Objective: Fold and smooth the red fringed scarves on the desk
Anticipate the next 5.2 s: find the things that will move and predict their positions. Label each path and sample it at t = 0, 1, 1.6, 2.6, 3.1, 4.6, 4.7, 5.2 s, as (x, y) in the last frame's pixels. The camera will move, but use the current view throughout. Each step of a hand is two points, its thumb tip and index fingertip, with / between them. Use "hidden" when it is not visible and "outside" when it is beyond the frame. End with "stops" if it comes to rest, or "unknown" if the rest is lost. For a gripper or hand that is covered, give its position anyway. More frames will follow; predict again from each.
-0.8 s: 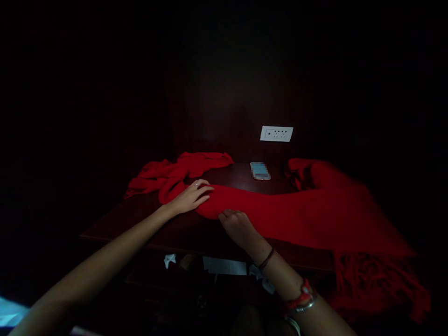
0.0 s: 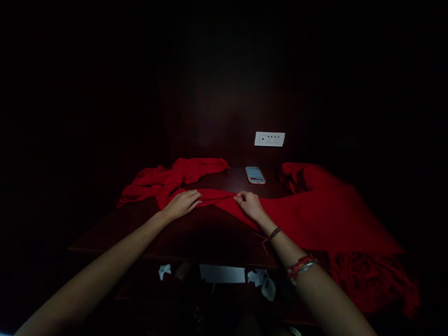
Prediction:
left hand: (202, 202)/(201, 200) (200, 200)/(203, 195) (202, 208)/(205, 202) (193, 200)/(195, 199) (173, 214)/(175, 218) unknown
right hand: (236, 198)/(236, 201) (225, 194)/(224, 197) (224, 196)/(222, 195) (223, 197)/(222, 199) (230, 230)/(228, 230) (242, 231)/(234, 225) (242, 232)/(235, 226) (247, 231)/(249, 214)

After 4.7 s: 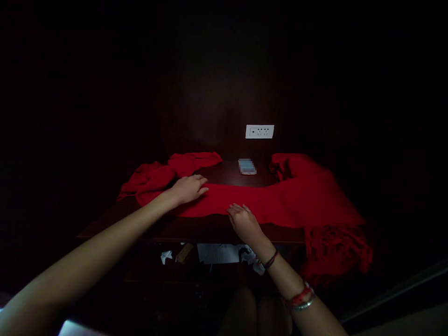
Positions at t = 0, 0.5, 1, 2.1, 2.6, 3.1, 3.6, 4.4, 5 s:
long red fringed scarf: (224, 200) (228, 201) (230, 204) (230, 198) (229, 198) (229, 199) (238, 179) (271, 191) (254, 195)
left hand: (202, 190)/(201, 184) (212, 205)/(216, 193) (207, 199)/(210, 190) (222, 186)/(223, 185) (221, 186)/(223, 186) (221, 187)/(221, 188) (247, 160)/(251, 154) (332, 167)/(337, 162) (235, 190)/(237, 180)
right hand: (231, 216)/(225, 212) (235, 214)/(237, 200) (246, 216)/(248, 205) (223, 218)/(221, 214) (228, 216)/(222, 215) (225, 216)/(223, 214) (273, 194)/(263, 190) (381, 213)/(361, 210) (296, 200)/(288, 194)

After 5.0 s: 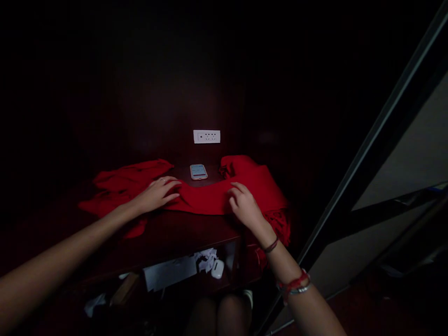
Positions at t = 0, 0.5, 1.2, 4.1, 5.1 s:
long red fringed scarf: (199, 199) (186, 198) (180, 199) (196, 193) (187, 199)
crumpled red scarf: (131, 175) (131, 175) (131, 175) (112, 170) (108, 172)
left hand: (180, 197)/(183, 186) (95, 210)/(111, 196) (100, 216)/(105, 194) (99, 188)/(94, 177) (166, 215)/(170, 201)
right hand: (235, 197)/(230, 192) (204, 214)/(202, 206) (210, 204)/(209, 208) (127, 167)/(139, 159) (257, 191)/(266, 186)

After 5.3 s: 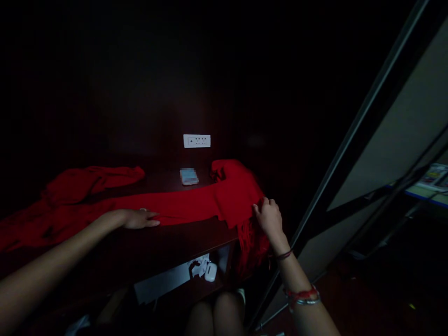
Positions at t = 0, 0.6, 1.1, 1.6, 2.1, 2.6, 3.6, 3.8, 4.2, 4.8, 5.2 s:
long red fringed scarf: (178, 205) (168, 206) (171, 205) (175, 206) (178, 203) (171, 208) (173, 211) stops
left hand: (160, 219)/(160, 213) (240, 177)/(239, 176) (239, 179)/(237, 172) (138, 223)/(151, 215) (123, 219)/(133, 210) (205, 227)/(210, 212) (220, 211)/(229, 210) (225, 214)/(227, 212) (223, 206)/(228, 203) (229, 219)/(228, 220) (230, 225)/(235, 209)
right hand: (255, 204)/(261, 200) (269, 204)/(264, 200) (268, 202)/(264, 197) (221, 218)/(218, 218) (230, 208)/(227, 206) (236, 205)/(234, 205) (254, 201)/(249, 202) (253, 202)/(249, 203) (253, 202)/(250, 198) (256, 210)/(252, 210) (258, 217)/(251, 210)

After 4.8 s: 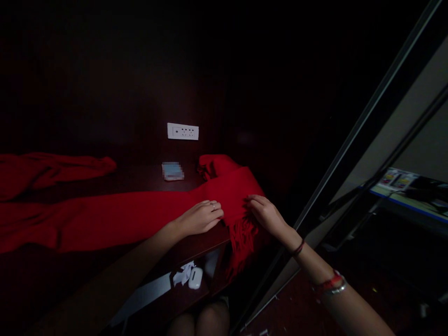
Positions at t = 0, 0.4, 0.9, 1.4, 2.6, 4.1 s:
long red fringed scarf: (150, 213) (151, 213) (151, 212) (153, 211) (161, 214) (152, 208)
left hand: (220, 218)/(219, 219) (221, 225)/(227, 208) (217, 186)/(219, 180) (219, 178)/(222, 171) (160, 211)/(154, 198) (132, 220)/(141, 211)
right hand: (250, 208)/(245, 208) (251, 215)/(243, 208) (249, 213)/(243, 208) (250, 212)/(245, 211) (203, 189)/(203, 178) (173, 223)/(168, 216)

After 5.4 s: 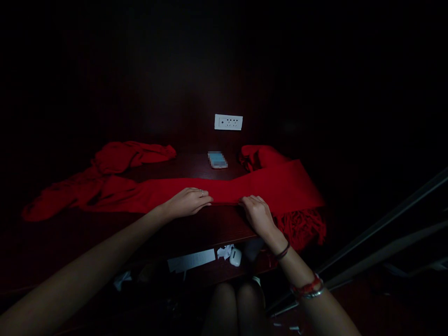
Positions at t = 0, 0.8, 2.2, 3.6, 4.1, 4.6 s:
long red fringed scarf: (210, 190) (207, 203) (209, 192) (214, 195) (209, 197) (208, 195)
left hand: (210, 204)/(210, 203) (220, 192)/(220, 191) (221, 211)/(229, 211) (221, 206)/(209, 188) (214, 204)/(205, 188) (193, 215)/(206, 206)
right hand: (242, 204)/(241, 206) (242, 214)/(235, 212) (245, 212)/(238, 210) (230, 192)/(230, 183) (222, 197)/(223, 184) (223, 210)/(219, 201)

